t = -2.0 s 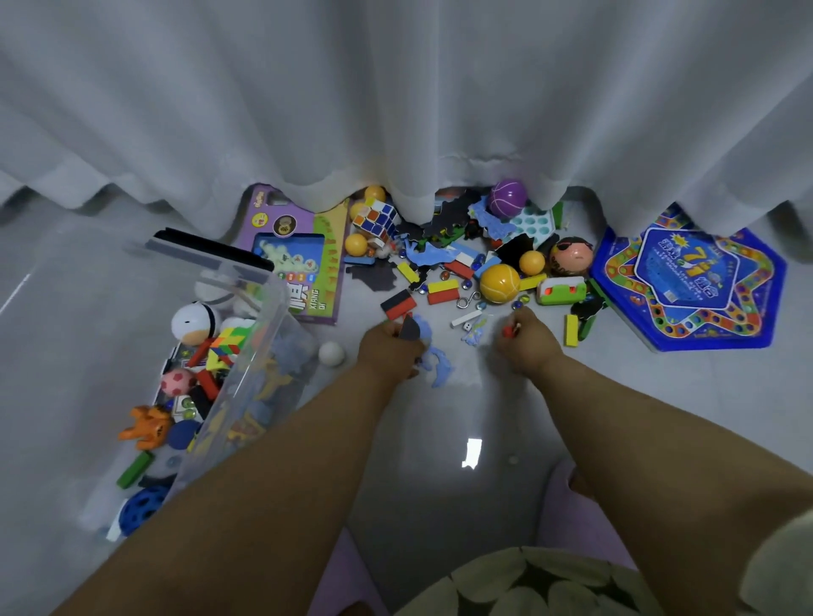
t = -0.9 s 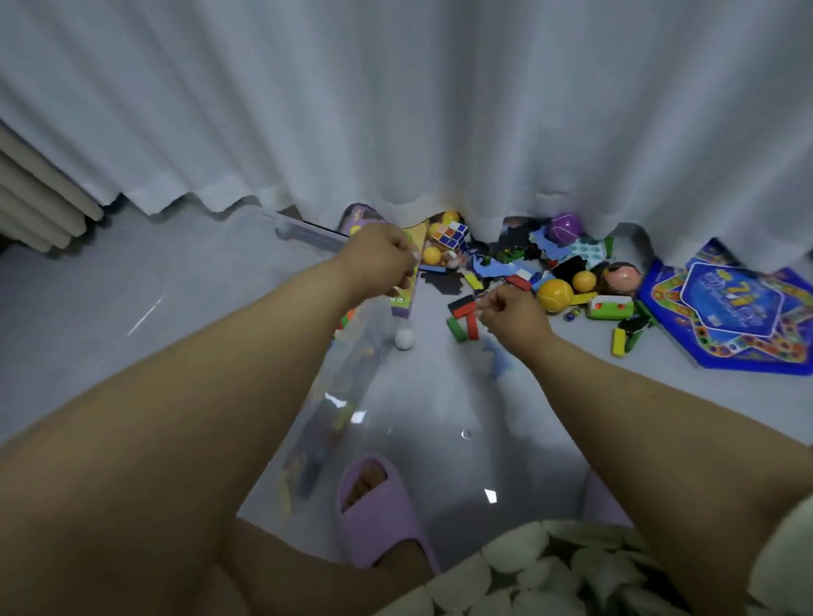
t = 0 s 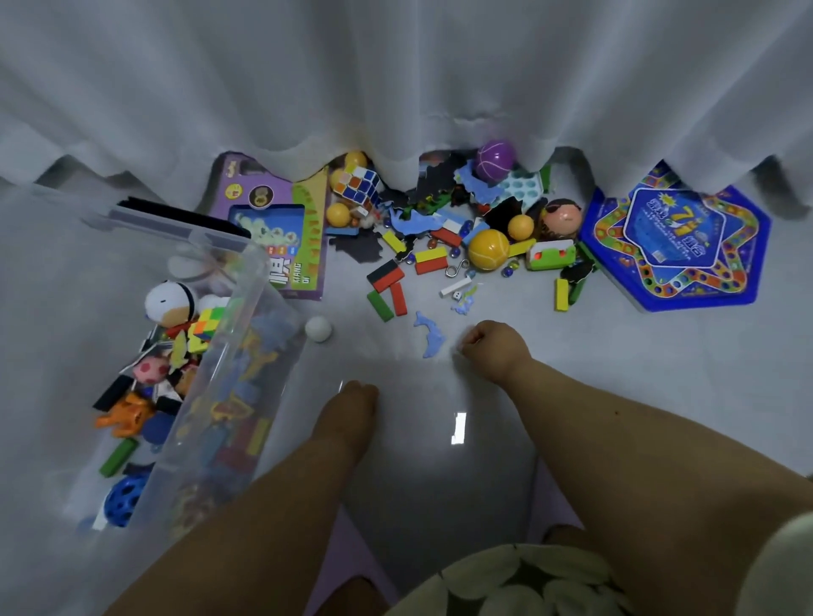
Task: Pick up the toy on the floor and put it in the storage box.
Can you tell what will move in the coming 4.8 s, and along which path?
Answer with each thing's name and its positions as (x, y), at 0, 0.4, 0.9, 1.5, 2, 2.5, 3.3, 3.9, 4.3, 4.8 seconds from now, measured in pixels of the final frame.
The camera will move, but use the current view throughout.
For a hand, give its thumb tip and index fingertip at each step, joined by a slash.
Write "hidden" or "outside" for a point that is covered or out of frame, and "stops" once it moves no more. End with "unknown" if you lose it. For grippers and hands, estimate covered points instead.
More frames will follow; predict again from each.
yellow toy basketball: (488, 249) (488, 249) (488, 249) (500, 236) (444, 270) (382, 292) (343, 287) stops
handful of glass marbles: hidden (420, 309) (409, 316) (408, 312) (403, 325) (399, 325) (371, 308) (365, 316) stops
left hand: (368, 408)/(368, 406) (410, 277)/(435, 297) (407, 280)/(435, 295) (396, 283)/(423, 286) (398, 276)/(429, 300) (367, 267)/(408, 290) (318, 274)/(368, 277) (315, 276)/(363, 284) (321, 274)/(368, 281) (314, 276)/(362, 282)
right hand: (470, 345)/(470, 352) (513, 275)/(520, 265) (513, 272)/(514, 269) (455, 247)/(451, 242) (432, 289)/(446, 253) (489, 271)/(492, 261) (404, 275)/(403, 267) (454, 262)/(445, 241) (407, 259)/(421, 236) (405, 258)/(406, 244)

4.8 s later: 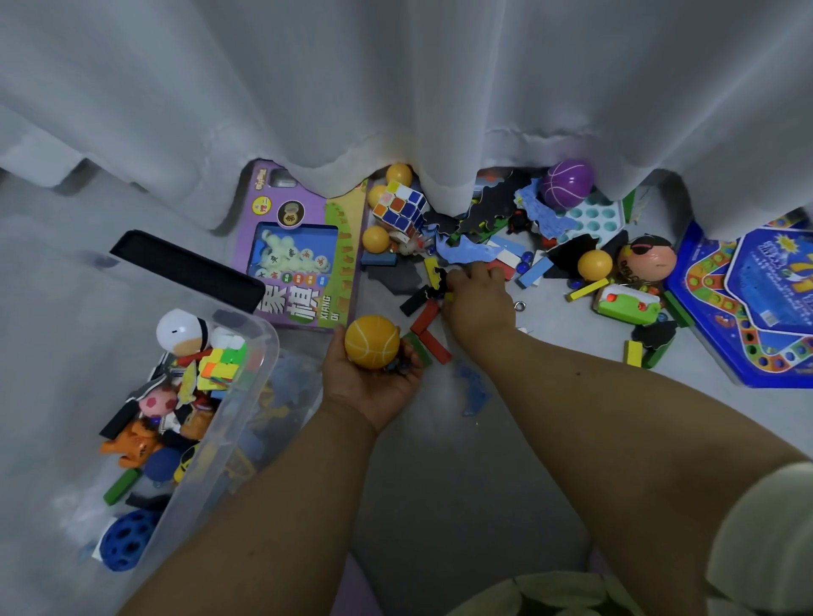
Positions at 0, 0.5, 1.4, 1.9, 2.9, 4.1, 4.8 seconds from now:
yellow toy basketball: (372, 342) (371, 345) (367, 346) (377, 336) (95, 396) (91, 529) (91, 529)
peach cartoon-face ball: (649, 259) (649, 259) (649, 259) (649, 259) (649, 259) (643, 248) (508, 274)
orange ping-pong ball: (594, 265) (594, 265) (594, 265) (594, 265) (594, 265) (589, 264) (515, 235)
handful of glass marbles: (400, 365) (396, 367) (391, 367) (402, 368) outside hidden hidden
left hand: (346, 320)/(400, 328) (344, 321)/(399, 330) (340, 321)/(395, 331) (348, 317)/(406, 330) outside (489, 314)/(498, 330) (445, 308)/(473, 326)
right hand: (450, 294)/(451, 276) (451, 295)/(450, 273) (458, 291)/(450, 271) (489, 308)/(482, 315) (90, 413)/(73, 403) (580, 280)/(612, 251) (506, 305)/(500, 271)

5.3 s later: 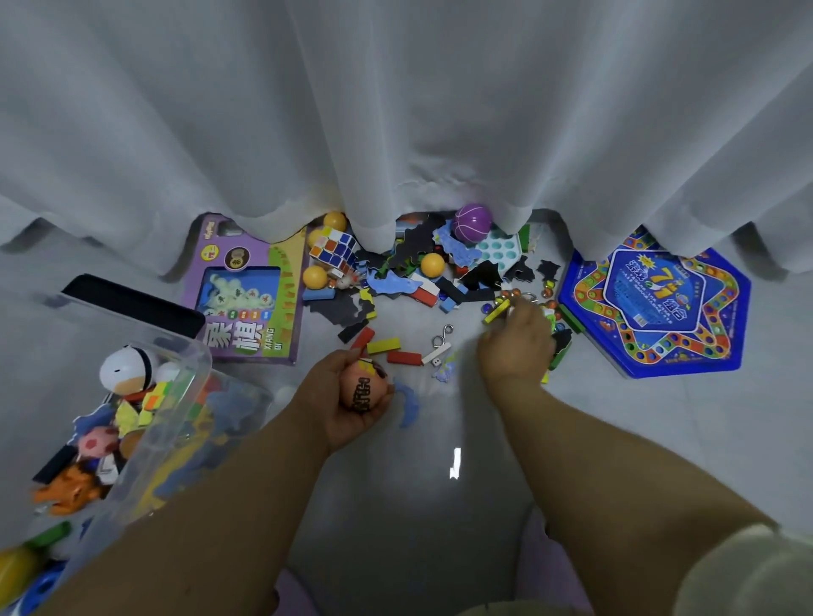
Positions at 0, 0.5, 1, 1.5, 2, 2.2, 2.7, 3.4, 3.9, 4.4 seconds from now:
peach cartoon-face ball: (365, 385) (371, 372) (343, 341) (382, 345) (375, 346) (369, 339) (141, 261) (106, 408) (86, 495) (86, 495)
green and white toy bus: (515, 319) (499, 319) (362, 365) (389, 382) (383, 383) (374, 378) (101, 350) hidden hidden hidden
left hand: (368, 353)/(378, 363) (375, 346)/(383, 352) (333, 320)/(387, 338) (368, 321)/(418, 350) (361, 322)/(407, 351) (351, 316)/(399, 345) (43, 241)/(148, 293) (235, 255)/(246, 279) (430, 324)/(434, 339) (443, 314)/(452, 324)
right hand: (500, 326)/(517, 300) (503, 324)/(523, 300) (377, 355)/(387, 331) (546, 331)/(548, 323) (494, 364)/(488, 348) (486, 359)/(474, 354) (234, 308)/(215, 297) (417, 302)/(410, 299) (541, 301)/(544, 296) (516, 297)/(516, 279)

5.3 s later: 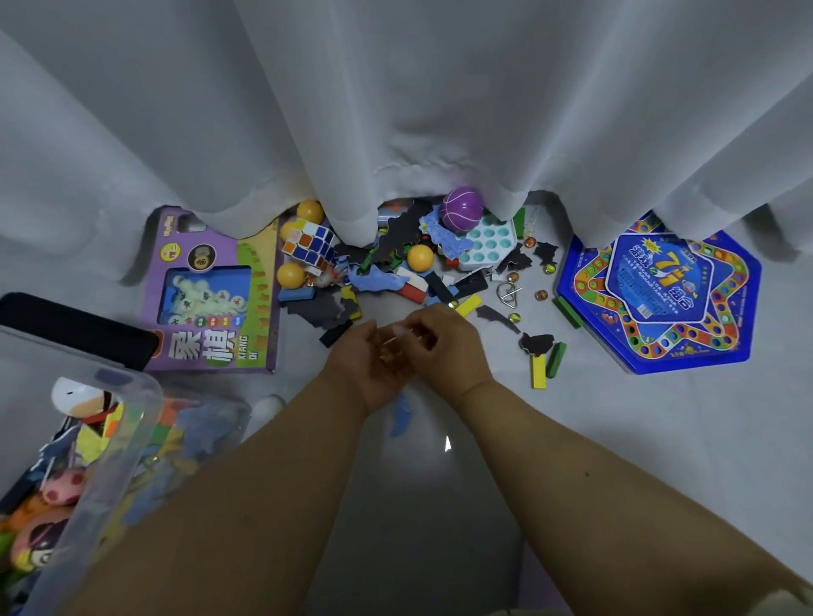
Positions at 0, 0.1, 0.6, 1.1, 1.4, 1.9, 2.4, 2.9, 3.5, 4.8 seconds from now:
handful of colorful marbles: (387, 351) (380, 357) (362, 359) (362, 345) (391, 344) (430, 339) (435, 337) (428, 323) (429, 318) (253, 377)
left hand: (377, 321)/(411, 326) (372, 326)/(398, 336) (356, 329)/(375, 342) (355, 316)/(382, 315) (382, 315)/(408, 322) (410, 307)/(448, 314) (422, 307)/(456, 318) (417, 292)/(447, 304) (423, 282)/(449, 296) (227, 333)/(271, 310)
right hand: (398, 329)/(402, 329) (430, 313)/(430, 309) (435, 325)/(431, 317) (367, 330)/(370, 329) (524, 294)/(525, 293) (462, 308)/(461, 311) (530, 277)/(533, 265) (500, 272)/(496, 267) (556, 250)/(559, 243) (240, 353)/(212, 353)

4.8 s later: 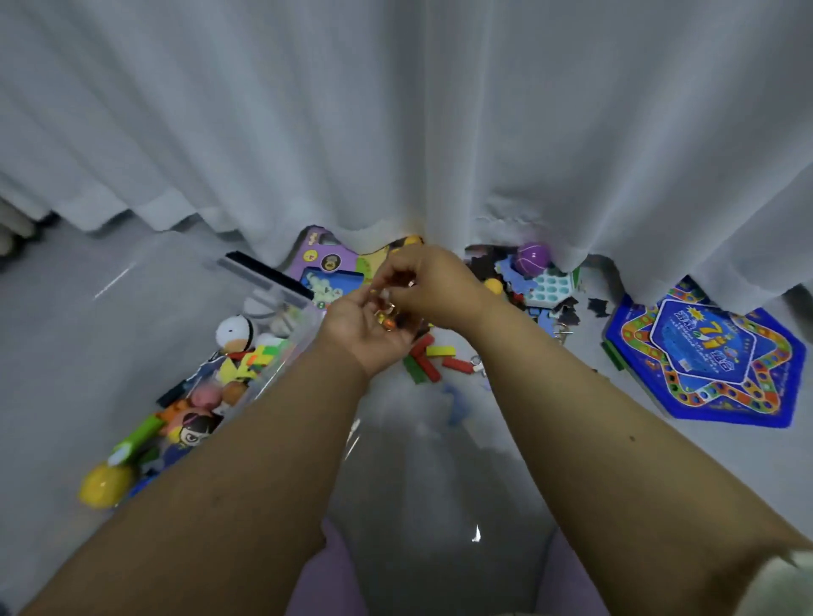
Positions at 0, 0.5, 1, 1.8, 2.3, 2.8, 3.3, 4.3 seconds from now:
handful of colorful marbles: (385, 316) (197, 367) hidden hidden hidden hidden hidden hidden
left hand: (373, 288)/(405, 278) (119, 296)/(182, 306) (371, 278)/(389, 284) (420, 325)/(435, 328) (421, 324)/(435, 327) (381, 286)/(416, 289) (207, 273)/(216, 279) (383, 379)/(372, 361)
right hand: (389, 292)/(374, 288) (383, 275)/(373, 271) (517, 346)/(516, 345) (497, 313)/(498, 303) (508, 310)/(514, 312) (426, 285)/(416, 290) (456, 316)/(452, 324) (451, 368)/(462, 340)

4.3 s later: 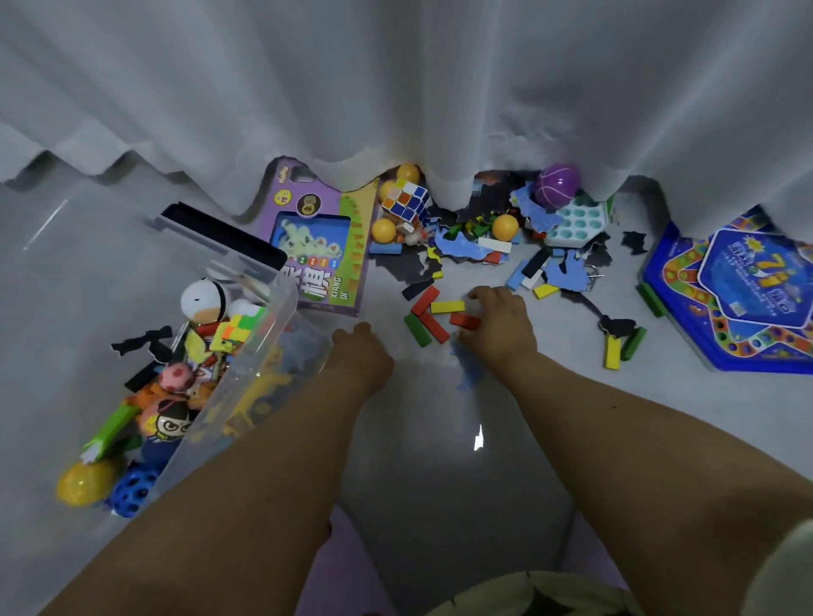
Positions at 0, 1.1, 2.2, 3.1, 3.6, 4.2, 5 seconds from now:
white ping-pong ball: hidden (417, 330) (393, 278) (137, 392) stops
bunch of red, green and yellow blocks: (429, 318) (430, 306) (419, 264) (198, 351) stops
red rectangular block: (465, 321) (445, 347) (445, 347) (445, 347) (448, 347) (448, 343) hidden
curved blue puzzle piece: (469, 368) (469, 368) (469, 368) (469, 368) (469, 368) (469, 368) (438, 321)
white rectangular block: (506, 320) (506, 320) (506, 320) (506, 320) (504, 322) (486, 334) (473, 304)
left hand: (382, 349)/(366, 326) (422, 289)/(436, 298) (391, 239)/(404, 250) (352, 223)/(385, 260) (461, 372)/(449, 332) (453, 359)/(450, 348) (446, 327)/(448, 329)
right hand: (460, 329)/(471, 294) (432, 312)/(442, 282) (408, 235)/(395, 241) (510, 217)/(493, 246) (499, 356)/(509, 312) (481, 340)/(480, 315) (464, 306)/(474, 304)

